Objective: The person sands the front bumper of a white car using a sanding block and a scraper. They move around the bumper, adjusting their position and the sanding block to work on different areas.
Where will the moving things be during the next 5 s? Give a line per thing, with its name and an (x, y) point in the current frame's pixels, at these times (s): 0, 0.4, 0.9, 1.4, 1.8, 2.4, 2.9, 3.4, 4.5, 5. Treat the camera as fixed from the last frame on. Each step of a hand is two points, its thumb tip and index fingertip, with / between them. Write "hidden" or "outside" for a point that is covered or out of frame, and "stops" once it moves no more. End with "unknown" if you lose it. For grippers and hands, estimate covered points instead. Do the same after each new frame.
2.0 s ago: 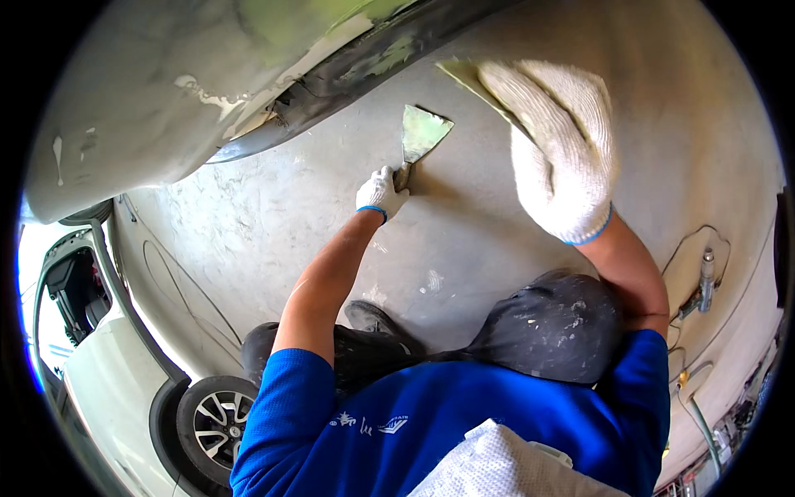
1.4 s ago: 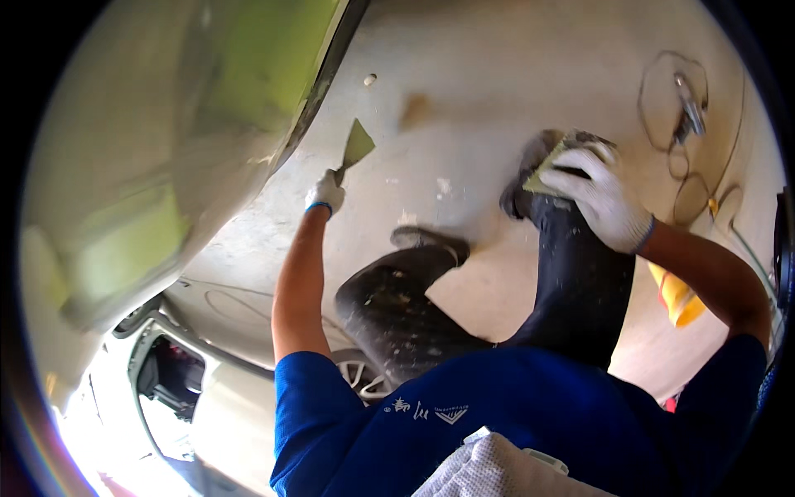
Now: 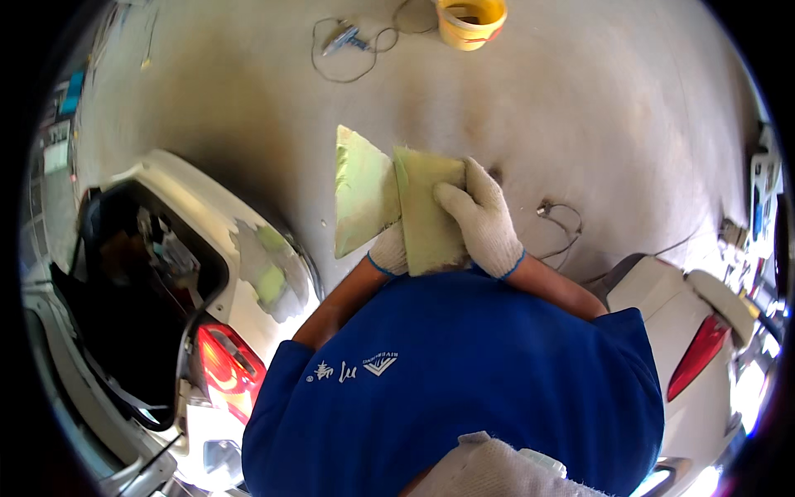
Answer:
triangular putty knife with handle: (364, 196) (573, 182) (660, 182) (665, 99) (727, 107) (748, 117) (751, 133) (758, 137) (775, 194) (773, 230)
rectangular filler spreader: (429, 211) (637, 231) (695, 200) (727, 126) (746, 138) (758, 131) (766, 152) (771, 158) (774, 200) (773, 230)
left hand: (413, 196)/(449, 178) (598, 203)/(609, 212) (667, 226)/(668, 199) (676, 155)/(681, 147) (732, 146)/(725, 143) (752, 136)/(748, 139) (752, 140)/(751, 148) (758, 148)/(758, 156) (774, 195)/(773, 196) (774, 225)/(773, 226)
right hand: (442, 191)/(440, 180) (652, 217)/(645, 209) (703, 195)/(698, 188) (731, 128)/(726, 125) (749, 140)/(745, 137) (760, 132)/(757, 129) (768, 155)/(765, 152) (773, 160)/(770, 158) (771, 206)/(769, 204) (746, 213)/(744, 213)

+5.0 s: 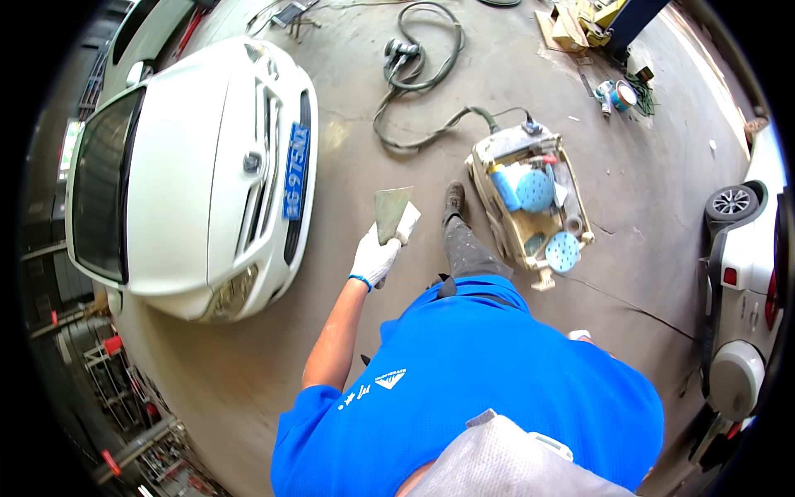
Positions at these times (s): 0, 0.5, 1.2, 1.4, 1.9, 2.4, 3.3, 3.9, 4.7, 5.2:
triangular putty knife with handle: (390, 212) (390, 39) outside outside outside outside outside outside outside outside
rectangular filler spreader: (409, 222) (411, 49) outside outside outside outside outside outside outside outside
large green pedestal fan: (499, 2) (499, 2) (499, 2) (499, 2) outside outside outside outside outside outside
left hand: (395, 245)/(400, 238) (397, 58)/(403, 61) outside outside outside outside outside outside outside outside
right hand: (561, 336)/(563, 333) (528, 65)/(525, 66) (537, 76)/(536, 81) (564, 2)/(563, 6) unknown

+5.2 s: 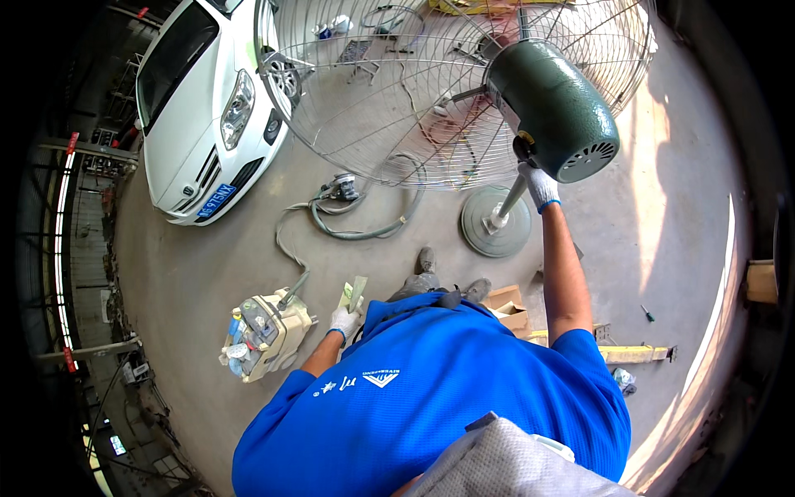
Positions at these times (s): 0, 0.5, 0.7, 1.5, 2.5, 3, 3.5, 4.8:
triangular putty knife with handle: (358, 291) (357, 293) (358, 296) (358, 293) (360, 278) (365, 282) (361, 286) (301, 283)
rectangular filler spreader: (347, 296) (347, 296) (347, 301) (346, 296) (348, 282) (354, 285) (349, 288) (303, 295)
large green pedestal fan: (534, 106) (541, 104) (541, 105) (540, 112) (528, 118) (533, 112) (531, 111) (521, 116)
left hand: (361, 307)/(360, 313) (361, 307)/(360, 314) (362, 308)/(360, 316) (360, 312)/(361, 311) (359, 299)/(361, 304) (363, 301)/(362, 305) (361, 304)/(359, 306) (310, 292)/(313, 297)
right hand: (520, 164)/(522, 162) (522, 164)/(523, 161) (523, 167)/(523, 163) (522, 168)/(523, 162) (513, 178)/(516, 172) (515, 170)/(517, 169) (517, 167)/(519, 163) (381, 237)/(383, 236)

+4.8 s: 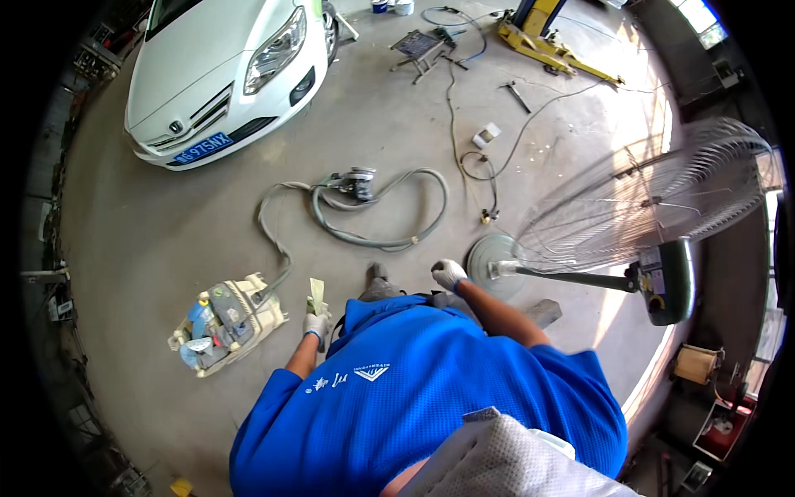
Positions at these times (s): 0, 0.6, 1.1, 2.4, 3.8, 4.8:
triangular putty knife with handle: (317, 293) (297, 255) (292, 134) (344, 4) (362, 24) (343, 29)
rectangular filler spreader: (318, 308) (304, 217) (300, 142) (348, 2) (368, 25) (354, 19)
small folding stool: (420, 50) (420, 50) (420, 50) (420, 50) (416, 49) (384, 22)
left hand: (327, 307)/(330, 312) (301, 246)/(303, 250) (303, 144)/(304, 151) outside/(354, 1) (371, 16)/(375, 17) (355, 28)/(359, 31)
right hand: (435, 273)/(434, 270) (420, 150)/(422, 151) (442, 115)/(444, 119) outside (423, 41)/(426, 46) (356, 20)/(352, 24)

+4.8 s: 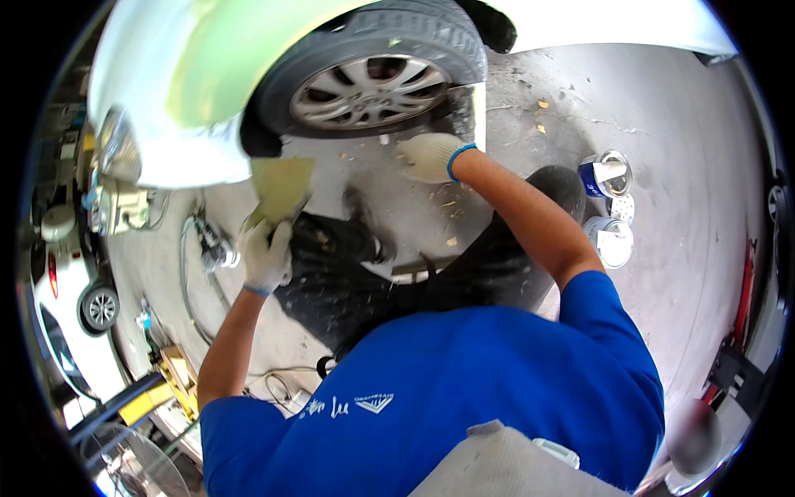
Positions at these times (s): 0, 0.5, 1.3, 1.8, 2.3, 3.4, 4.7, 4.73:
triangular putty knife with handle: (281, 189) (280, 180) (305, 198) (323, 190) (292, 221) (353, 237) (374, 270) (383, 274)
rectangular filler spreader: (324, 201) (312, 177) (333, 196) (292, 214) hidden (353, 191) (433, 218) (429, 217)
small folding stool: (416, 268) (432, 275) (451, 282) (431, 292) hidden hidden hidden hidden
left hand: (286, 227)/(283, 241) (289, 221)/(295, 230) (306, 236)/(303, 240) (315, 232)/(318, 226) (306, 256)/(304, 259) (372, 285)/(382, 288) (371, 303)/(381, 306) (375, 303)/(385, 304)
right hand: (407, 172)/(406, 160) (409, 265)/(406, 255) (435, 269)/(437, 264) (432, 326)/(438, 321) (424, 256)/(428, 249) (388, 240)/(375, 220) (459, 237)/(463, 225) (459, 241)/(460, 230)

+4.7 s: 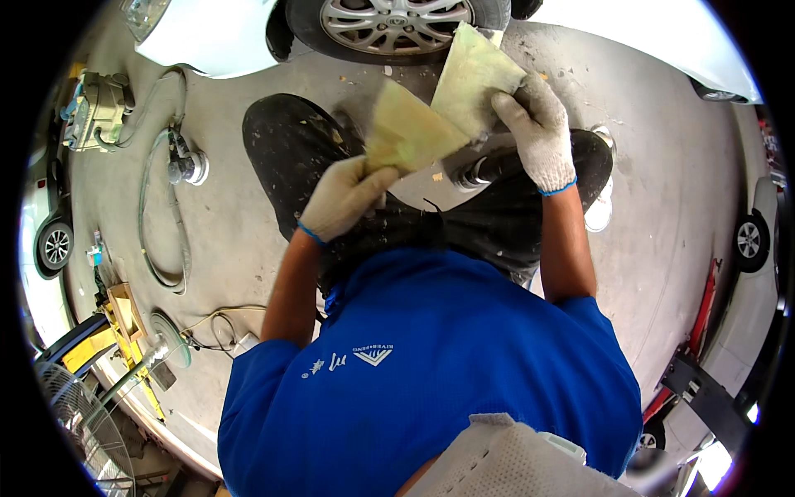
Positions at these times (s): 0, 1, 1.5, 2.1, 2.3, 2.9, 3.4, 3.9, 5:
triangular putty knife with handle: (405, 133) (425, 117) (398, 98) (463, 138) (413, 92) (434, 98) (466, 142) (429, 114) (262, 118)
rectangular filler spreader: (472, 77) (490, 74) (471, 117) (481, 96) (454, 129) (476, 119) (487, 91) (503, 75) (596, 16)
left hand: (390, 161)/(394, 173) (405, 154)/(394, 182) (404, 140)/(394, 177) (439, 160)/(421, 190) (400, 124)/(401, 166) (418, 134)/(415, 173) (436, 160)/(418, 188) (413, 144)/(395, 175) (267, 140)/(275, 165)
right hand: (497, 104)/(498, 97) (510, 86)/(503, 70) (500, 104)/(490, 78) (483, 93)/(453, 92) (460, 111)/(441, 110) (475, 100)/(451, 101) (487, 85)/(467, 74) (520, 79)/(519, 75) (592, 28)/(597, 25)

